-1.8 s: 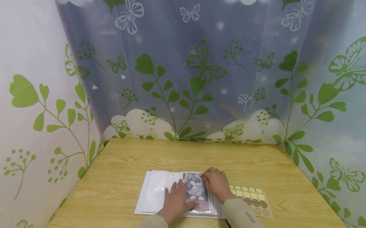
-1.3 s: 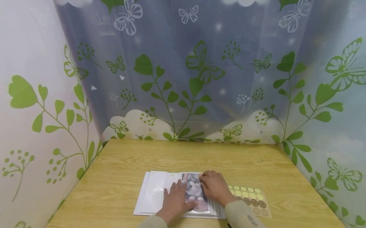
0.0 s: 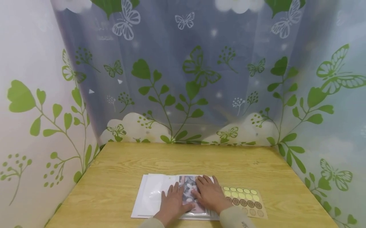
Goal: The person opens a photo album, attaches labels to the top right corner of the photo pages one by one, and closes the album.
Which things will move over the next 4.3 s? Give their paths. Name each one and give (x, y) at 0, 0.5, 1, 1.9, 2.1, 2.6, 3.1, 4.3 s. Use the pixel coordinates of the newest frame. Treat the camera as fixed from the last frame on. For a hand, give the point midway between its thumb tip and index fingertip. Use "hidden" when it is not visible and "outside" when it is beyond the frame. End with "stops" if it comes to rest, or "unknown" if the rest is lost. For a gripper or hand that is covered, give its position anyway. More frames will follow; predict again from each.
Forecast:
right hand: (193, 181) (192, 179) (192, 180) (195, 181) (194, 180) (195, 177) (198, 175) (206, 180)

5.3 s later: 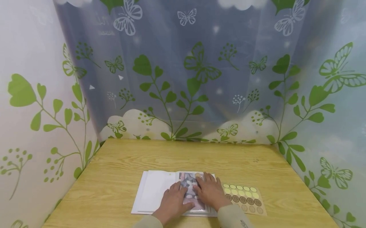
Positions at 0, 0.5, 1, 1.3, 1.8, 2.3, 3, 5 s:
left hand: (190, 192) (190, 192) (191, 194) (191, 197) (190, 196) (189, 195) (188, 195) (146, 193)
right hand: (195, 177) (199, 179) (204, 183) (204, 185) stops

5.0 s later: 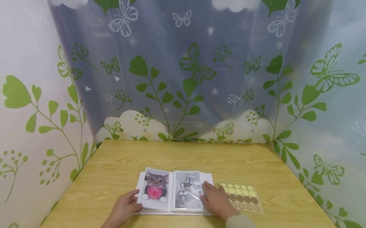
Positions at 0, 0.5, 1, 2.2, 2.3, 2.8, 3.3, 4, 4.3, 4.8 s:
left hand: (143, 194) (141, 198) (141, 196) (172, 183) (174, 182) (185, 180) (193, 181) (209, 185) (213, 187) (216, 192)

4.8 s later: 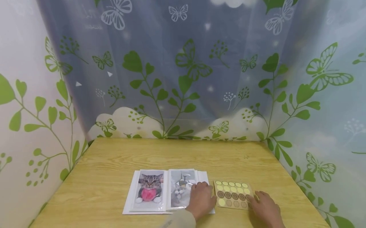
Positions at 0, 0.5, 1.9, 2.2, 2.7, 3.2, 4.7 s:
sheet of round labels: (234, 195) (234, 195) (230, 187) (227, 184) (225, 182) (224, 182) (219, 181)
round gold label: (221, 202) (221, 202) (216, 191) (213, 188) (211, 187) (211, 186) (211, 190)
left hand: (212, 190) (211, 194) (209, 183) (207, 178) (206, 178) (206, 177) (207, 181)
right hand: (249, 189) (248, 192) (244, 183) (242, 181) (240, 181) (238, 181) (212, 180)

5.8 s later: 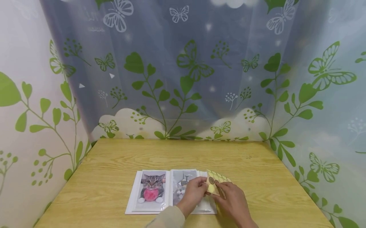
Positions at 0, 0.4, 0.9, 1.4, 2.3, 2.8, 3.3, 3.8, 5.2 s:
sheet of round labels: (220, 181) (219, 180) (218, 180) (218, 180) (219, 180) (219, 180) (218, 181) (219, 181) (224, 187)
round gold label: (211, 188) (210, 187) (211, 186) (211, 186) (212, 187) (212, 187) (212, 187) (213, 188) (228, 187)
left hand: (209, 180) (211, 185) (211, 183) (212, 185) (212, 185) (212, 186) (212, 186) (211, 185) (209, 184)
right hand: (213, 185) (213, 184) (214, 185) (214, 185) (213, 187) (215, 186) (215, 187) (217, 186) (229, 182)

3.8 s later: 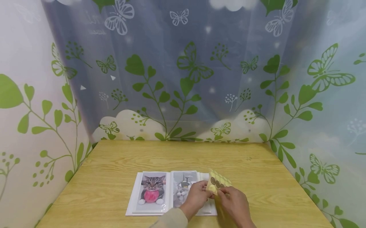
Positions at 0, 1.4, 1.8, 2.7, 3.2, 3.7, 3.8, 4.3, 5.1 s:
sheet of round labels: (220, 182) (225, 188) (226, 192) (231, 192) stops
round gold label: (213, 189) (228, 188) (225, 188) (208, 185) (200, 184) (194, 181) (192, 181) (186, 179) (174, 170)
left hand: (212, 186) (210, 185) (208, 185) (186, 183) (171, 185) (159, 188) stops
right hand: (217, 188) (229, 184) (226, 184) (210, 181) (202, 179) (195, 177) (194, 177) (188, 175) (173, 167)

